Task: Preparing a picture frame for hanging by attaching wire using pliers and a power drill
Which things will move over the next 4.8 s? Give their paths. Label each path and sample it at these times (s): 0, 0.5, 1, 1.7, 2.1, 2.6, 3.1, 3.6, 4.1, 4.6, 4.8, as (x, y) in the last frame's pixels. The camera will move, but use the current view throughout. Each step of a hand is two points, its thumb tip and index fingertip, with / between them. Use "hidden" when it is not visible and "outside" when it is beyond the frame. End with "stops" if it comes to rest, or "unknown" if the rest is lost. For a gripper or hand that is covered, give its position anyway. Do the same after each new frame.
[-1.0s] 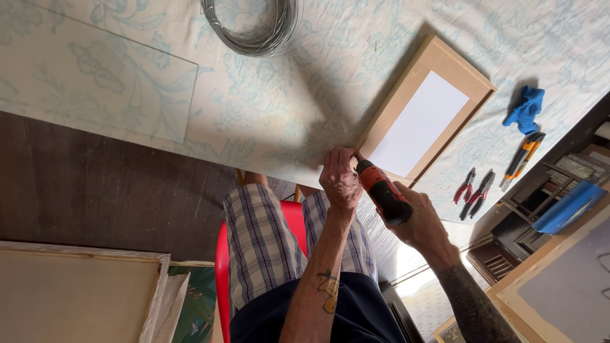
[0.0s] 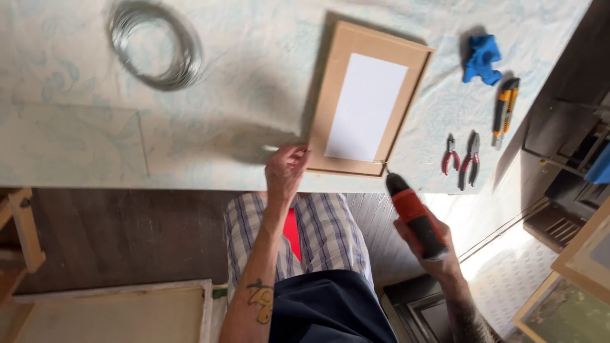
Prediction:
red and black power drill: (415, 217) (547, 12) hidden hidden hidden hidden hidden hidden hidden hidden hidden
wooden picture frame with red and black drawing: (367, 102) (361, 102) (359, 106) (360, 99) (362, 96) (360, 95) (359, 94) (358, 92) (355, 93) (369, 94) (377, 108)
left hand: (310, 151)/(307, 146) (314, 152)/(307, 145) (314, 159)/(309, 144) (309, 168)/(310, 151) (308, 166)/(308, 154) (309, 165)/(315, 153) (331, 174)/(333, 154) (324, 174)/(328, 154) (320, 169)/(326, 154) (335, 172)/(310, 140) (345, 176)/(311, 150)
right hand: (400, 224)/(404, 222) (513, 19)/(541, 18) (414, 104)/(430, 87) (319, 173)/(318, 155) (321, 168)/(324, 154) (363, 177)/(369, 159) (362, 173)/(381, 152) (361, 174)/(379, 151) (354, 171)/(356, 159) (375, 180)/(402, 147) (390, 185)/(415, 157)

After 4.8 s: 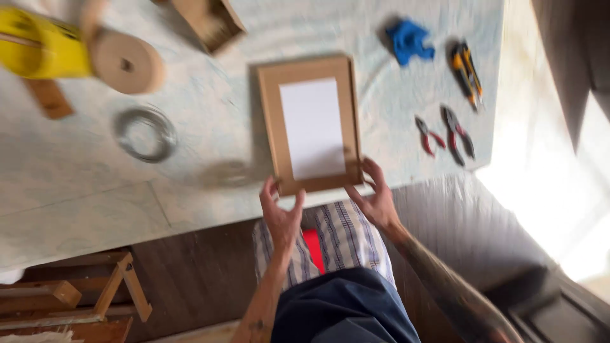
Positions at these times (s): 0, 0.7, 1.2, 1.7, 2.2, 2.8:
wooden picture frame with red and black drawing: (311, 126) (322, 46) (261, 47) outside outside outside
left hand: (303, 190)/(270, 177) (258, 74)/(249, 54) (227, 110)/(185, 90) outside outside outside
right hand: (343, 188)/(365, 156) (390, 67)/(380, 40) (358, 73)/(357, 18) (26, 218)/(47, 184) outside/(24, 135) outside

